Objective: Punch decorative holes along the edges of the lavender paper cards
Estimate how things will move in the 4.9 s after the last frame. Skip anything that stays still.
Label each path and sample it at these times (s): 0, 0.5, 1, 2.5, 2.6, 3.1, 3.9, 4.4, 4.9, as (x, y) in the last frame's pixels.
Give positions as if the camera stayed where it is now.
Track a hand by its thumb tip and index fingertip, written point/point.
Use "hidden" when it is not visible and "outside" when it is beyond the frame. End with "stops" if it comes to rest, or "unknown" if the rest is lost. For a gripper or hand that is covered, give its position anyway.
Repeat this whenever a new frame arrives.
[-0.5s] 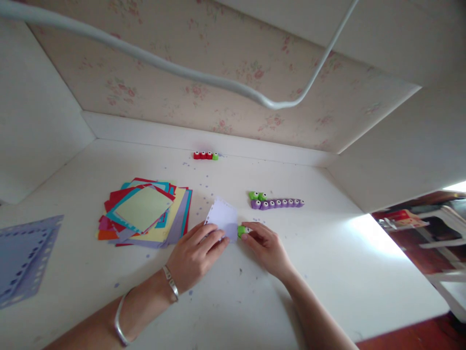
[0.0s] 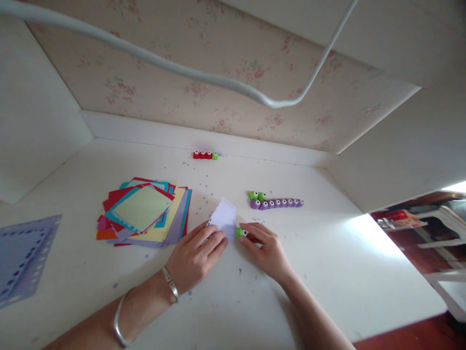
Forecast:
small lavender paper card: (223, 221) (220, 220) (218, 221) (219, 229) stops
left hand: (220, 246)/(228, 241) (219, 247)/(228, 242) (220, 250)/(229, 243) (224, 256)/(232, 249) (225, 257)/(232, 248) (225, 262)/(233, 251) stops
right hand: (243, 239)/(238, 227) (242, 238)/(240, 229) (243, 237)/(239, 227) (241, 234)/(235, 234) stops

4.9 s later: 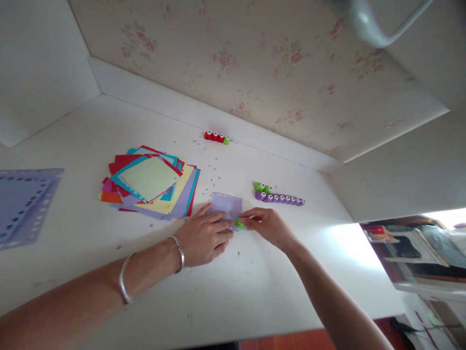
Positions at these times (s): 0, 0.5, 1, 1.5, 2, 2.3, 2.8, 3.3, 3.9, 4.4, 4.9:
green craft punch: (241, 223) (241, 223) (246, 228) (256, 225) (280, 185) (274, 187) hidden hidden (277, 189) stops
green craft punch: (226, 140) (226, 140) (226, 140) (226, 140) (226, 140) (226, 140) (226, 140) (236, 147) (267, 206) (252, 208) (248, 208)
left hand: (229, 242)/(235, 237) (230, 243)/(236, 238) (230, 244)/(235, 239) (230, 243)/(236, 234) (229, 242)/(236, 233) (229, 242)/(235, 232) (229, 242)/(235, 234) (224, 225)/(228, 216) (221, 218)/(228, 205) (226, 215)/(228, 211) (225, 219)/(229, 215)
right hand: (242, 220)/(240, 219) (242, 222)/(248, 225) (249, 222)/(248, 225) (256, 227)/(251, 224) (283, 187)/(276, 182) (281, 190)/(269, 181) (234, 148)/(227, 135) (236, 149)/(236, 145) (268, 214)/(266, 202) (253, 214)/(252, 203) (250, 215)/(248, 203)

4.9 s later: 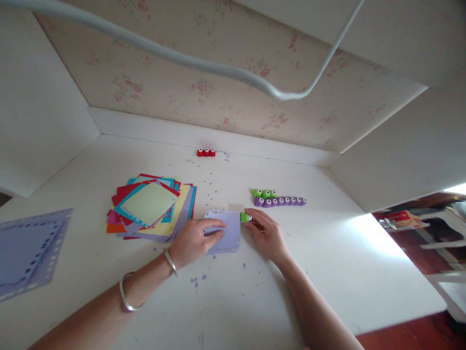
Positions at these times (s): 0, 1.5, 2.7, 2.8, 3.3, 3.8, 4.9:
green craft punch: (245, 217) (243, 217) (242, 221) (243, 220) (242, 220) (241, 220) (237, 226)
left hand: (223, 232)/(227, 228) (223, 233)/(228, 228) (223, 233)/(229, 232) (223, 234)/(229, 233) (222, 234)/(228, 232) (224, 235)/(228, 230) (238, 266)/(238, 244)
right hand: (248, 224)/(244, 212) (247, 224)/(242, 212) (247, 227)/(241, 217) (247, 226)/(241, 217) (246, 226)/(241, 216) (244, 227)/(240, 216) (240, 223)/(240, 221)

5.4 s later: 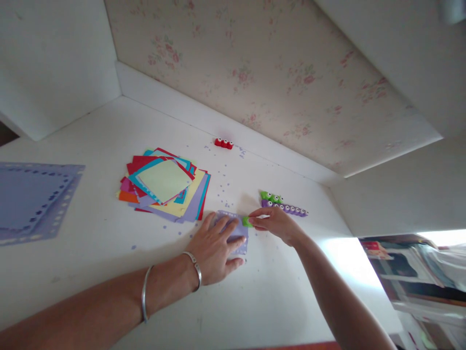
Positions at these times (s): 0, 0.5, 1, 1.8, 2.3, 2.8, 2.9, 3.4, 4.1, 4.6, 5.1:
green craft punch: (247, 222) (247, 221) (246, 221) (256, 225) (264, 227) (287, 195) (285, 197) hidden hidden (286, 201) (286, 201)
red craft punch: (230, 145) (230, 145) (230, 145) (230, 145) (230, 145) (230, 145) (230, 145) (230, 145) (239, 161) (253, 214) (252, 214)
left hand: (245, 261)/(247, 240) (247, 261)/(248, 240) (248, 262)/(249, 241) (244, 261)/(248, 240) (243, 258)/(246, 234) (241, 255)/(246, 233) (241, 255)/(246, 233) (236, 247)/(247, 234) (233, 229)/(239, 222) (238, 220)/(238, 211) (240, 211)/(239, 212)
right hand: (250, 220)/(248, 220) (249, 220)/(250, 222) (247, 221)/(253, 222) (262, 226)/(260, 225) (269, 228)/(263, 224) (292, 196)/(288, 193) (291, 199)/(285, 196) (256, 169)/(249, 163) (242, 161)/(238, 159) (259, 218)/(256, 211) (257, 219)/(254, 211)

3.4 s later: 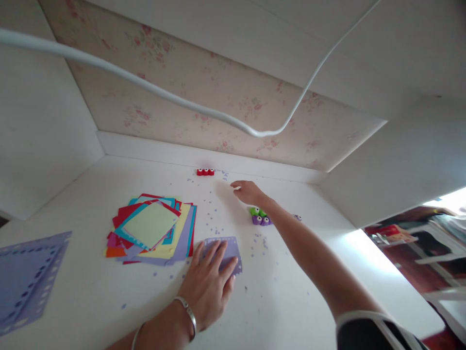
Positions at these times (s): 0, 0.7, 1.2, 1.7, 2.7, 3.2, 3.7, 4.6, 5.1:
red craft punch: (212, 172) (222, 185) (242, 235) (241, 236) (241, 237) (240, 238) (239, 238) (238, 240) (238, 242)
left hand: (230, 277)/(239, 259) (222, 258)/(228, 249) (228, 246)/(227, 237) (227, 237)/(228, 238) (227, 238)/(228, 243) (227, 237)/(228, 243) (228, 236)/(228, 244) (235, 271)/(237, 252) (238, 277)/(238, 259)
right hand: (237, 190)/(231, 186) (224, 185)/(220, 185) (248, 239)/(244, 233) (246, 241)/(242, 233) (247, 242)/(241, 232) (246, 242)/(241, 233) (246, 243)/(239, 236) (246, 232)/(241, 230) (242, 240)/(236, 241)

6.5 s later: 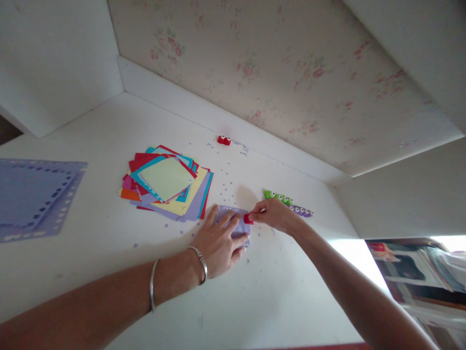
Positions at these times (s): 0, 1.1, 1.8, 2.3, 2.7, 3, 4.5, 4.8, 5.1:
right hand: (250, 217)/(252, 220) (257, 221)/(258, 221) (258, 227)/(251, 221) (257, 223)/(250, 222) (257, 220)/(252, 221) unknown

